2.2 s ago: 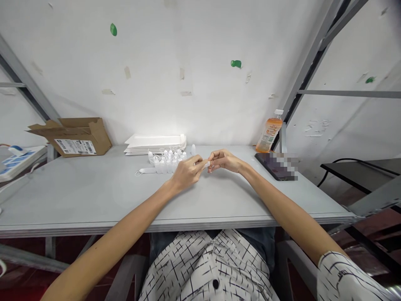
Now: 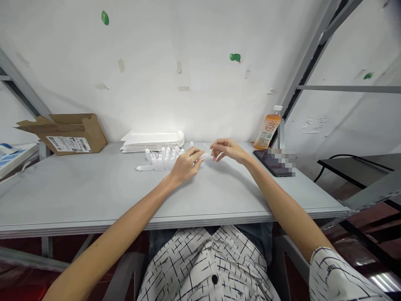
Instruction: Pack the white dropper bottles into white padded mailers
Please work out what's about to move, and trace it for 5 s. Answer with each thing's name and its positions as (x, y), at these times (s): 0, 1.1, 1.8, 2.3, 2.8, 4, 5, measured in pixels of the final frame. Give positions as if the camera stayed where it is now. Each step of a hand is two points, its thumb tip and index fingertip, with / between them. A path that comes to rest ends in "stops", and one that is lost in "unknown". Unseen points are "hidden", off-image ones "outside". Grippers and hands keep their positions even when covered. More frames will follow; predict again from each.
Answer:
peeled white label strip: (213, 156) (226, 153) (222, 150) (220, 149) hidden hidden hidden
left hand: (203, 158)/(207, 153) (199, 161)/(208, 158) (204, 161)/(207, 159) (206, 157)/(206, 162) (198, 144)/(200, 153) (197, 141)/(198, 150) (197, 140)/(197, 149)
right hand: (209, 148)/(210, 151) (232, 155)/(227, 153) (219, 150)/(219, 150) (208, 156)/(208, 161) (213, 142)/(214, 149) (206, 154)/(205, 152) (206, 152)/(206, 152)

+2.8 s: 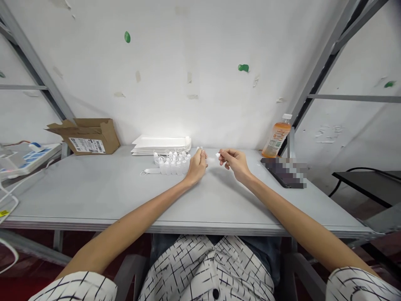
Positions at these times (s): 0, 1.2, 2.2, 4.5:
right hand: (219, 148)/(220, 156) (212, 160)/(211, 158) (211, 158)/(212, 159) (213, 156)/(219, 169)

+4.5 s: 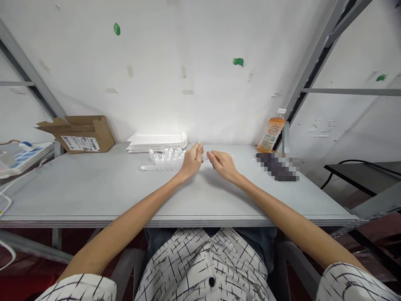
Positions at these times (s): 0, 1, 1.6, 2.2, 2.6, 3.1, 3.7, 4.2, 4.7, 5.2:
left hand: (202, 144)/(201, 152) (203, 147)/(202, 154) (204, 147)/(204, 155) (207, 155)/(209, 160) (211, 154)/(208, 162) (208, 150)/(209, 152) (209, 151)/(209, 150) stops
right hand: (208, 152)/(214, 164) (207, 154)/(214, 164) (213, 150)/(215, 160) (211, 152)/(211, 155) (215, 148)/(213, 151) (221, 143)/(220, 145) (219, 146)/(218, 150) stops

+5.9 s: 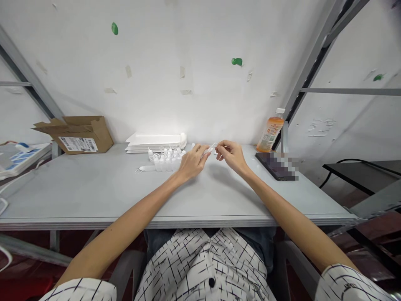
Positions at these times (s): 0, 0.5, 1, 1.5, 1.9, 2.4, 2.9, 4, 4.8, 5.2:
white dropper bottle: (210, 150) (208, 151) (208, 151) (208, 148) (209, 148) (215, 149) (208, 161) (185, 152) hidden hidden
left hand: (209, 152)/(210, 150) (207, 152)/(209, 150) (208, 153)/(211, 151) (207, 150)/(208, 148) (208, 151)/(209, 150) (205, 147)/(208, 143) (154, 126)/(159, 127) (158, 130)/(163, 132) (157, 126)/(163, 129) (172, 132)/(177, 134)
right hand: (218, 147)/(217, 152) (215, 147)/(214, 153) (214, 148)/(214, 154) (217, 143)/(214, 146) (215, 147)/(213, 148) (217, 144)/(217, 148) (212, 151)/(210, 154) (187, 145)/(184, 148) (199, 141)/(194, 138) (196, 147)/(192, 146)

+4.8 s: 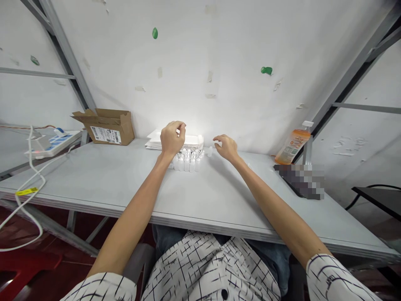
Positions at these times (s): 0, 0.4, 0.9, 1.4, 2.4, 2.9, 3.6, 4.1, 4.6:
white dropper bottle: (210, 151) (211, 152) (232, 156) (218, 166) stops
left hand: (183, 126)/(187, 129) (198, 133)/(202, 136) (226, 165)/(223, 160) (221, 167)/(220, 165) (218, 168)/(218, 167) (218, 167)/(218, 168) (219, 166)/(220, 164) (221, 167)/(221, 165) (220, 167)/(217, 168)
right hand: (217, 145)/(212, 141) (213, 151)/(208, 149) (227, 155)/(231, 154) (232, 151)/(228, 155) (236, 162)/(228, 158) (229, 165)/(225, 159) (227, 162)/(225, 159) (225, 157)/(227, 167) (227, 161)/(228, 164)

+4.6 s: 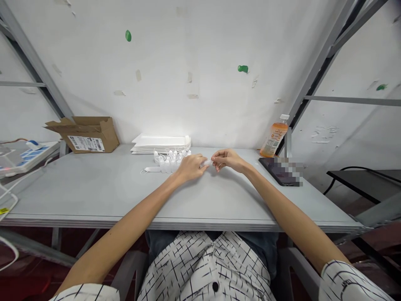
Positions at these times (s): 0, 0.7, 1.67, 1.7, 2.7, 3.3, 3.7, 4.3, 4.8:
peeled white label strip: hidden hidden hidden hidden hidden hidden hidden (214, 163) (237, 163)
left hand: (207, 166)/(204, 167) (208, 164)/(207, 162) (208, 161)/(207, 163) (209, 161)/(207, 164) (211, 158)/(211, 157) (207, 159)/(210, 157) (210, 160)/(212, 162) (207, 161)/(206, 161) (204, 161)/(206, 158)
right hand: (211, 159)/(214, 162) (214, 161)/(214, 160) (208, 157)/(214, 162) (208, 156)/(214, 163) (211, 148)/(216, 162) (208, 150)/(217, 162) (208, 153)/(214, 162) (206, 150)/(219, 162) (234, 153)/(234, 153)

